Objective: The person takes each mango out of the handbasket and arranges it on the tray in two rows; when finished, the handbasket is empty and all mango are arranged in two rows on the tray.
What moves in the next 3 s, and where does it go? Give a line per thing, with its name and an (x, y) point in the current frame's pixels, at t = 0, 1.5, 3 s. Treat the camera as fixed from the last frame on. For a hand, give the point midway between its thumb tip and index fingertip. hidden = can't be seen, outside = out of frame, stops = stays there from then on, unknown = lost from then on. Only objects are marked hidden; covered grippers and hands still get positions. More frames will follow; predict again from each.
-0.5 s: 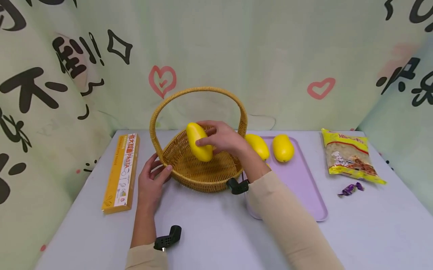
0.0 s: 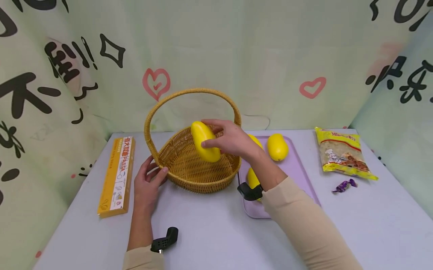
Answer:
yellow mango: (205, 142) (262, 149) (292, 181)
right hand: (207, 133) (264, 141) (288, 171)

